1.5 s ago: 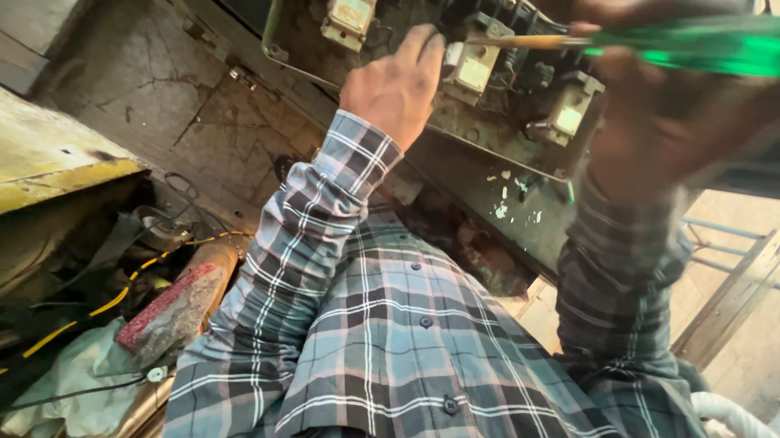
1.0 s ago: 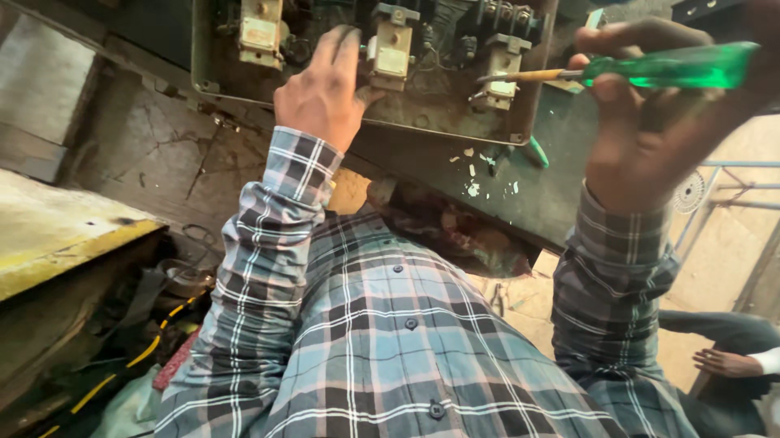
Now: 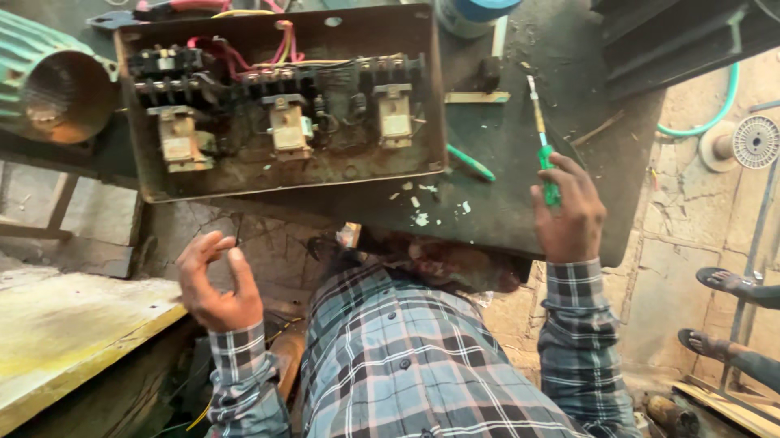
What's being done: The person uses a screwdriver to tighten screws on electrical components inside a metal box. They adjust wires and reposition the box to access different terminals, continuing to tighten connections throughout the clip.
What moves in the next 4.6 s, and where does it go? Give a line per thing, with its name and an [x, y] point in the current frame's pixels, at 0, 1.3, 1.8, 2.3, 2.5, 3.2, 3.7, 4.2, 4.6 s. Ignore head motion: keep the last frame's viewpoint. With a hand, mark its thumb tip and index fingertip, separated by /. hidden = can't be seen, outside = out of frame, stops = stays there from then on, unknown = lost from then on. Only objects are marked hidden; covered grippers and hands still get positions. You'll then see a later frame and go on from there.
green-handled screwdriver: [542, 144] [565, 112] stops
open metal electrical box with contactors and wires: [283, 103] [296, 78] [294, 82] [322, 126] [339, 139] [375, 172] [472, 166] [379, 161] [357, 128]
left hand: [232, 249]/[215, 236] [171, 122]/[150, 78] [179, 129]/[158, 84] [191, 188]/[171, 141] [222, 219]/[189, 175] [198, 184]/[243, 176] [73, 163]/[136, 142] [188, 199]/[263, 174] [171, 106]/[248, 97]
right hand: [539, 186]/[547, 172] [388, 67]/[424, 52] [382, 49]/[409, 29] [364, 215]/[365, 214] [373, 215]/[363, 205] [446, 236]/[434, 204] [526, 234]/[507, 202] [461, 213]/[437, 173] [431, 175]/[416, 155]

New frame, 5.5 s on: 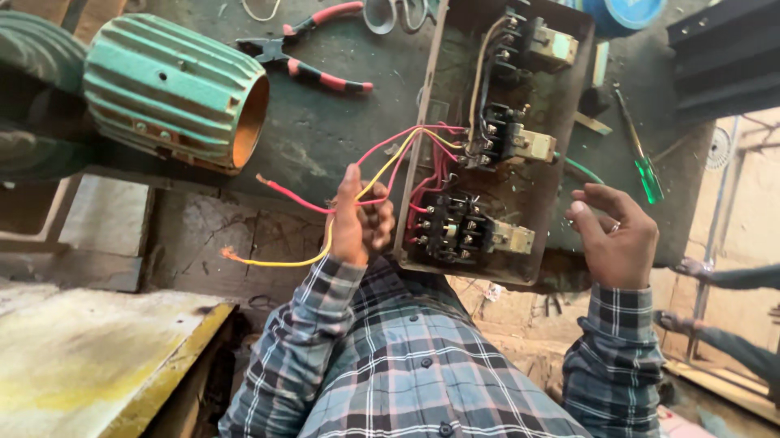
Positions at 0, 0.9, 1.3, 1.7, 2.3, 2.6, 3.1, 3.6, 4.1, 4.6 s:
green-handled screwdriver: [636, 146] [639, 172] [692, 207] [715, 229] [706, 246] [706, 259] [615, 215] [605, 209] stops
left hand: [346, 169]/[377, 191] [475, 180]/[484, 162] [481, 176]/[483, 169] [484, 181]/[487, 171] [484, 182]/[485, 173] [483, 184]/[490, 171] [477, 197]/[482, 168] unknown
right hand: [581, 205]/[588, 187] [648, 219]/[670, 207] [733, 244]/[744, 238] [762, 288]/[743, 280] [751, 302]/[763, 293] outside [630, 213]/[731, 224] [623, 207]/[712, 214] [623, 211]/[707, 216] [619, 213]/[705, 221]

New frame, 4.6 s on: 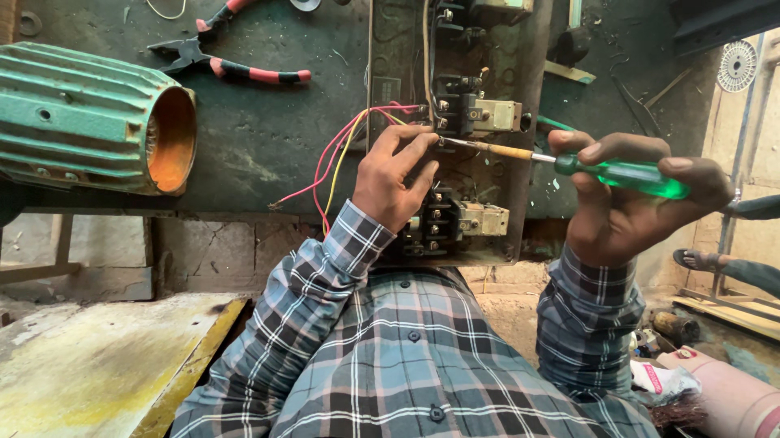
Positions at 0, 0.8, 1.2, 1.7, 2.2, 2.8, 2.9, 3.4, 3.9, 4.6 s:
green-handled screwdriver: [567, 164] [561, 157] [568, 156] [571, 157] [564, 160] [577, 156] stops
left hand: [432, 166]/[433, 134] [432, 166]/[433, 136] [437, 166]/[437, 136] [438, 167]/[436, 139] [432, 161]/[420, 115] [430, 159]/[417, 109] [423, 157]/[405, 102] [422, 146]/[399, 83] [440, 159]/[433, 127] [441, 160]/[436, 130]
right hand: [579, 168]/[668, 165] [575, 157]/[681, 139] [580, 161]/[676, 124] [583, 161]/[687, 128] [580, 162]/[689, 144] [595, 161]/[690, 148] [595, 161]/[691, 144] [602, 158]/[701, 141] [594, 159]/[701, 145] [602, 158]/[712, 140]

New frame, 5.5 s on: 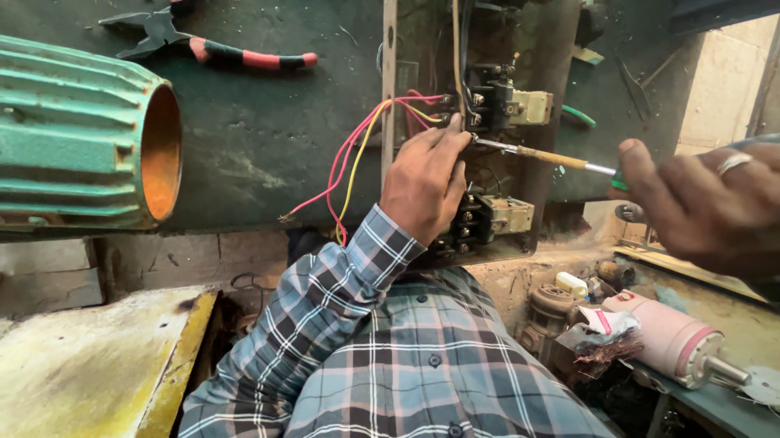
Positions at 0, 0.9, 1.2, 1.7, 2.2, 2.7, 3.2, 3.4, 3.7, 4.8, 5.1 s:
green-handled screwdriver: [609, 173] [609, 151] [604, 149] [601, 146] [609, 136] [615, 129] [622, 109] [618, 113] [632, 112] [620, 121] [617, 127]
left hand: [460, 167]/[466, 133] [461, 166]/[464, 106] [458, 168]/[466, 106] [457, 167]/[465, 105] [457, 166]/[467, 103] [461, 166]/[467, 101] [453, 155]/[451, 87] [452, 107]/[463, 82] [443, 93]/[459, 88] [465, 90]/[466, 81] [453, 91]/[457, 78]
right hand: [629, 195]/[634, 149] [634, 176]/[627, 143] [647, 174]/[625, 141] [649, 172]/[632, 137] [629, 161]/[665, 142] [615, 154]/[637, 120] [641, 135]/[659, 97] [643, 142]/[664, 108] [654, 142]/[680, 105] [641, 151]/[665, 114] [640, 155]/[663, 119]

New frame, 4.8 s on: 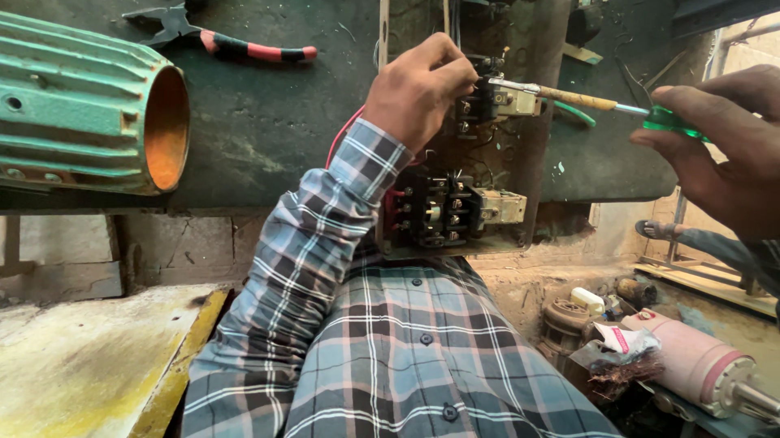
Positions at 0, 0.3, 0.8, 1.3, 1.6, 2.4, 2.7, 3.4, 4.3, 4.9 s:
green-handled screwdriver: [622, 108] [619, 115] [621, 118] [623, 126] [620, 127] [582, 123] [584, 122] [589, 116] [587, 101] [589, 93]
left hand: [468, 87]/[468, 77] [456, 88]/[459, 74] [455, 84]/[460, 71] [449, 82]/[460, 68] [438, 81]/[462, 67] [454, 85]/[459, 76] [456, 85]/[458, 76] [439, 100]/[461, 85] [431, 106]/[469, 81] [430, 108]/[467, 84]
right hand: [646, 138]/[666, 98] [645, 142]/[664, 103] [645, 146]/[664, 106] [646, 154]/[667, 113] [646, 155]/[666, 115] [590, 143]/[610, 111] [594, 142]/[614, 114] [595, 139]/[615, 104] [612, 117]/[633, 94] [615, 113]/[638, 76]

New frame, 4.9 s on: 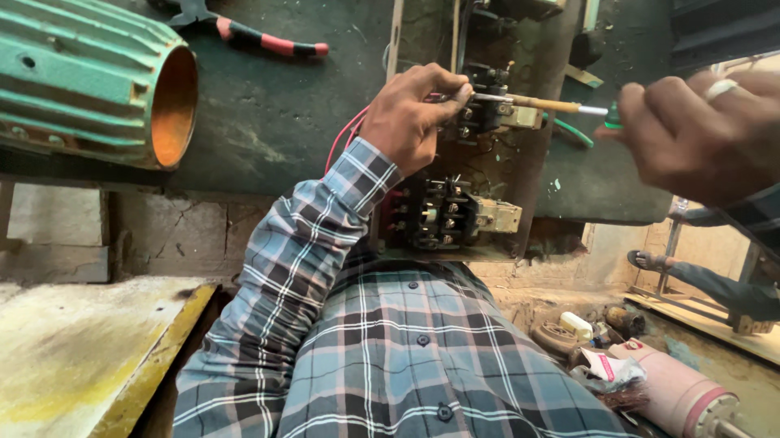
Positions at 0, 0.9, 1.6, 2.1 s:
green-handled screwdriver: [591, 109] [589, 105] [585, 101] [625, 214]
left hand: [435, 114]/[473, 93] [436, 112]/[474, 93] [440, 108]/[473, 90] [451, 123]/[494, 85]
right hand: [615, 131]/[639, 97] [617, 122]/[624, 90] [601, 126]/[620, 93] [638, 230]/[649, 219]

